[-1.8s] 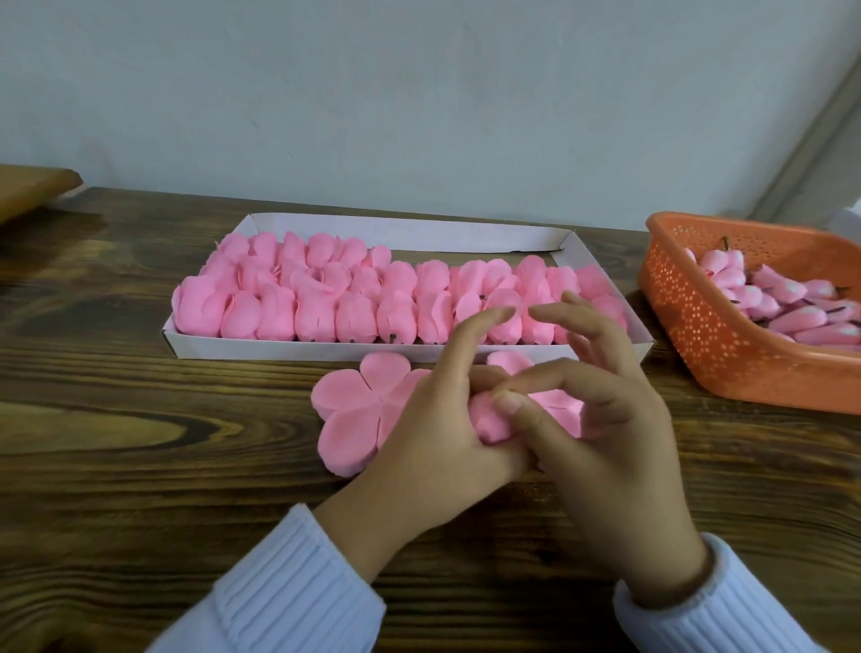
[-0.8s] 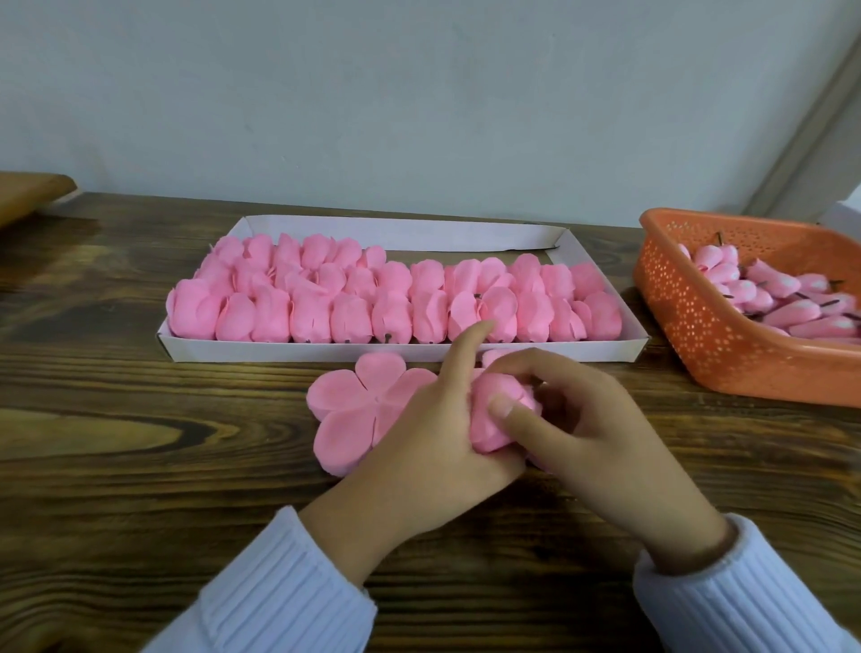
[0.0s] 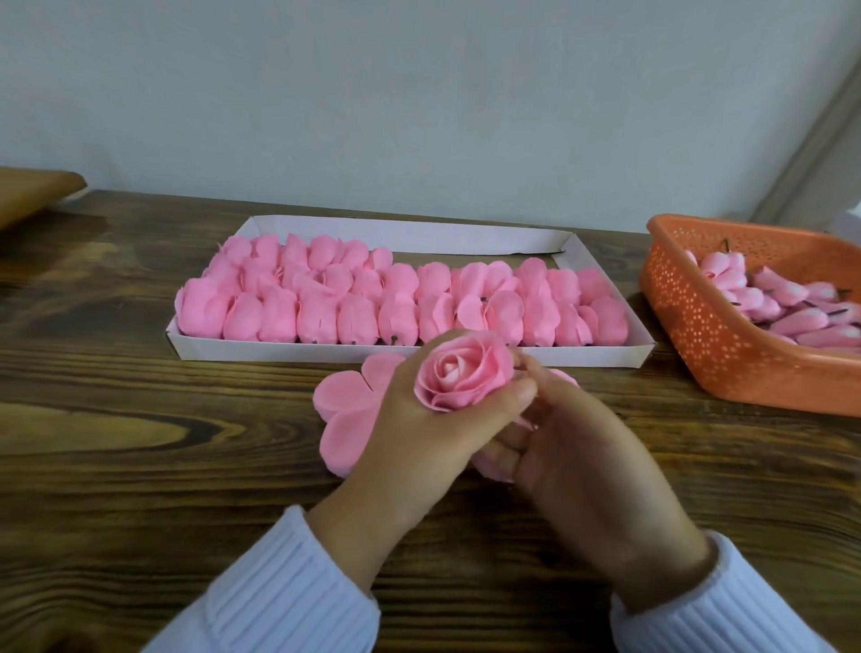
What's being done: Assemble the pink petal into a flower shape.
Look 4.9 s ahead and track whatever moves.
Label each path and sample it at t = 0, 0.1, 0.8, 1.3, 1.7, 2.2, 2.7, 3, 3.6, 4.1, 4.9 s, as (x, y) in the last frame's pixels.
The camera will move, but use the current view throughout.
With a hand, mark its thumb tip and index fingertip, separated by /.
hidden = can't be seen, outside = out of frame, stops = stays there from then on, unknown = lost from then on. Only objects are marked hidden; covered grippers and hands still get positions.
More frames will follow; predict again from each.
pink foam rose: (464, 373) (467, 378) (491, 387) (502, 396) (493, 392) (489, 392) (480, 382) (495, 386) (509, 403) (482, 382) (475, 384)
left hand: (538, 396)/(528, 362) (545, 396)/(514, 366) (548, 441)/(563, 367) (558, 452)/(561, 391) (554, 443)/(561, 407) (562, 418)/(546, 378) (554, 404)/(528, 377) (570, 456)/(522, 302) (577, 467)/(564, 386) (547, 403)/(541, 382) (557, 418)/(541, 386)
right hand: (511, 369)/(472, 352) (529, 367)/(525, 350) (545, 382)/(515, 360) (543, 416)/(532, 411) (534, 388)/(524, 361) (530, 370)/(490, 375) (511, 398)/(432, 360) (484, 387)/(426, 367) (508, 401)/(460, 404) (528, 404)/(452, 370) (516, 396)/(454, 363)

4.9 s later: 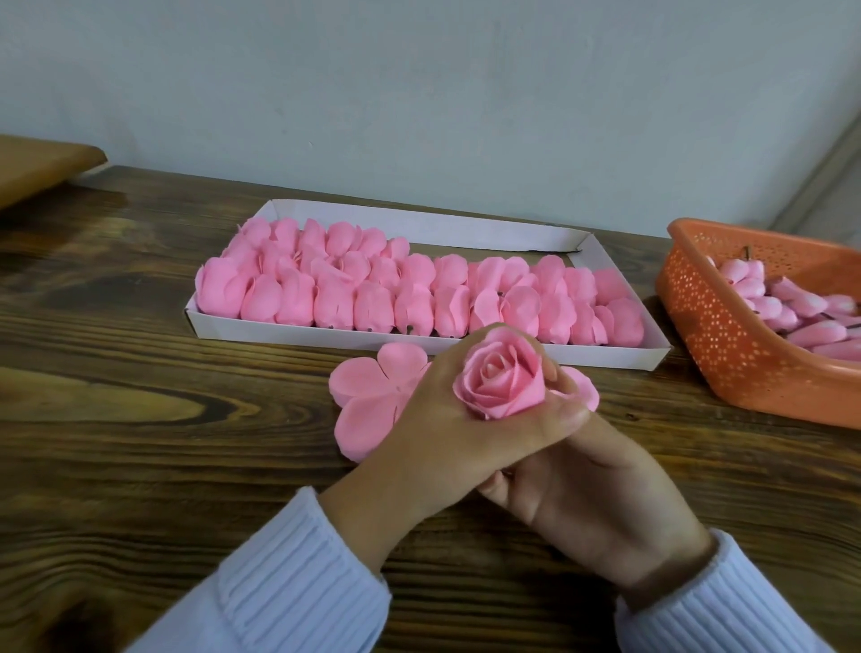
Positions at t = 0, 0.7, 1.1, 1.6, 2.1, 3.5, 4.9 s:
pink foam rose: (499, 374) (480, 356) (528, 408) (536, 408) (537, 411) (495, 376) (507, 382)
left hand: (581, 412)/(565, 380) (552, 395)/(522, 363) (559, 480)/(574, 402) (572, 479)/(607, 426) (553, 410)/(600, 409) (579, 402)/(553, 376) (573, 395)/(576, 381)
right hand: (543, 387)/(478, 353) (564, 381)/(558, 347) (552, 406)/(525, 395) (555, 416)/(548, 426) (554, 400)/(560, 431) (518, 395)/(461, 370) (530, 389)/(471, 365)

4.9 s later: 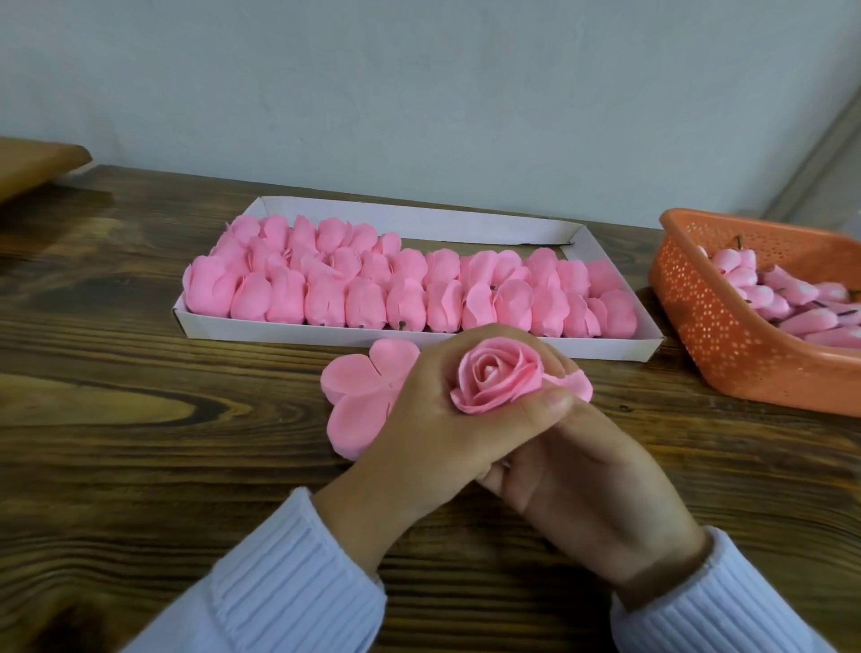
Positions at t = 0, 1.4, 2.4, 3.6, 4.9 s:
pink foam rose: (498, 376) (490, 362) (514, 381) (521, 397) (529, 410)
left hand: (564, 387)/(567, 373) (549, 379)/(552, 341) (590, 437)/(585, 380) (565, 463)/(579, 393) (539, 340)/(593, 408)
right hand: (521, 382)/(462, 359) (513, 378)/(466, 365) (487, 387)/(468, 381) (536, 401)/(538, 393) (570, 377)/(564, 380)

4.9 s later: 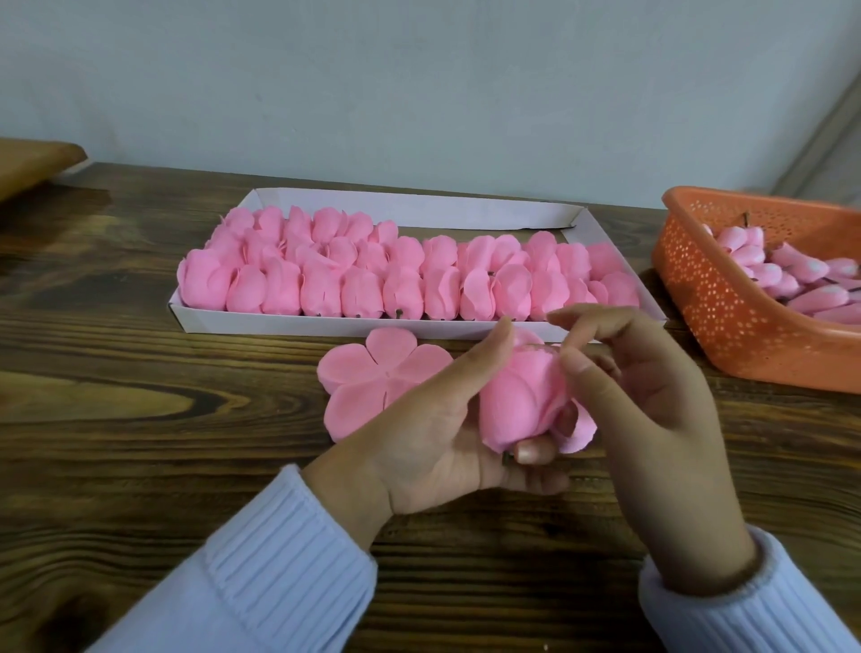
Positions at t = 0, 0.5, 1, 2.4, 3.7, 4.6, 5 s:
pink foam rose: (522, 394) (511, 373) (506, 362) (504, 358) (492, 361) (497, 373) (496, 374)
left hand: (529, 321)/(588, 391) (566, 432)/(592, 390) (566, 405)/(554, 341) (561, 394)/(551, 322) (520, 341)/(537, 333) (547, 366)/(554, 358) (540, 371)/(561, 348)
right hand: (563, 359)/(558, 363) (562, 367)/(544, 342) (550, 359)/(550, 336) (558, 353)/(559, 351) (539, 376)/(510, 360) (535, 401)/(511, 384) (540, 378)/(523, 370)

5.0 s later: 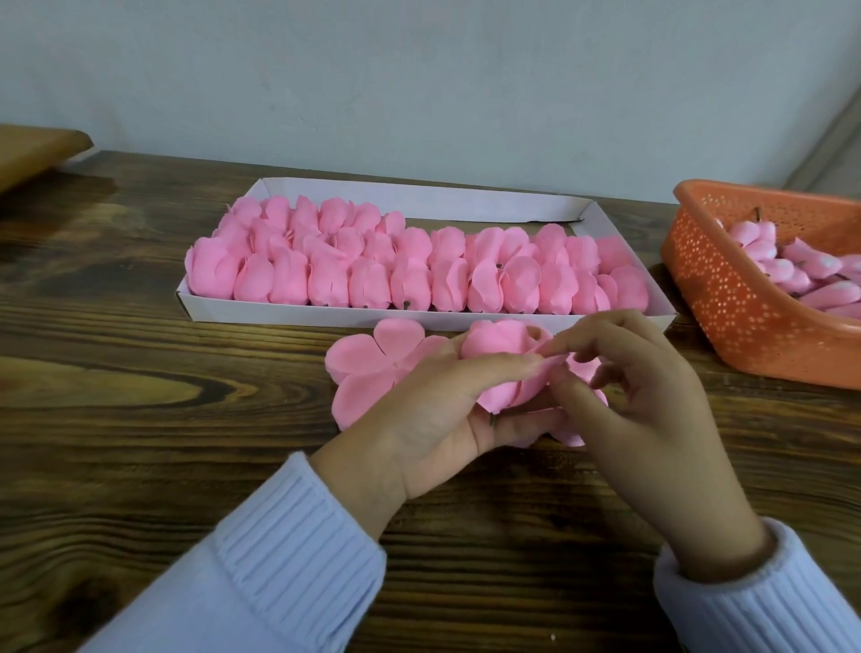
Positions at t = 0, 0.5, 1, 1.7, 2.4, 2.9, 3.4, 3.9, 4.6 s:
pink foam rose: (507, 365) (509, 366) (519, 375) (530, 376) (538, 395) (538, 385) (529, 372) (534, 383) (528, 379)
left hand: (552, 362)/(572, 340) (562, 355)/(576, 351) (516, 296)/(584, 365) (591, 413)/(601, 383) (557, 336)/(605, 397) (545, 330)/(613, 404) (570, 401)/(594, 378) (546, 377)/(583, 392) (567, 336)/(593, 359)
right hand: (551, 371)/(534, 361) (555, 385)/(527, 373) (540, 374)/(534, 361) (576, 354)/(564, 375) (587, 384)/(574, 390) (603, 402)/(599, 415) (561, 391)/(550, 383) (589, 408)/(583, 415) (565, 405)/(547, 402)

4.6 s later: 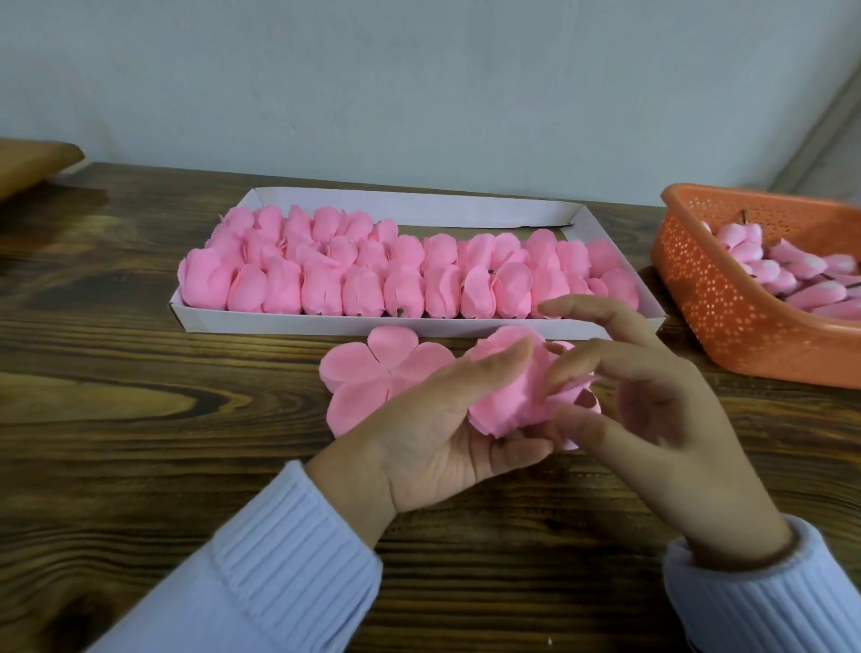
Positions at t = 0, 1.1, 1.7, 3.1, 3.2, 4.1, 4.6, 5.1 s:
pink foam rose: (519, 385) (526, 394) (521, 390) (530, 383) (531, 382) (530, 393) (535, 393) (539, 399)
left hand: (555, 343)/(582, 364) (562, 345)/(584, 382) (534, 346)/(571, 368) (547, 440)/(561, 372) (549, 440)/(563, 366) (563, 438)/(574, 360) (541, 358)/(568, 353) (559, 374)/(566, 372)
right hand: (555, 411)/(538, 408) (555, 403)/(552, 407) (566, 410)/(566, 414) (602, 390)/(566, 365) (604, 388)/(568, 368) (565, 352)/(567, 339) (552, 359)/(567, 321) (550, 368)/(564, 325)

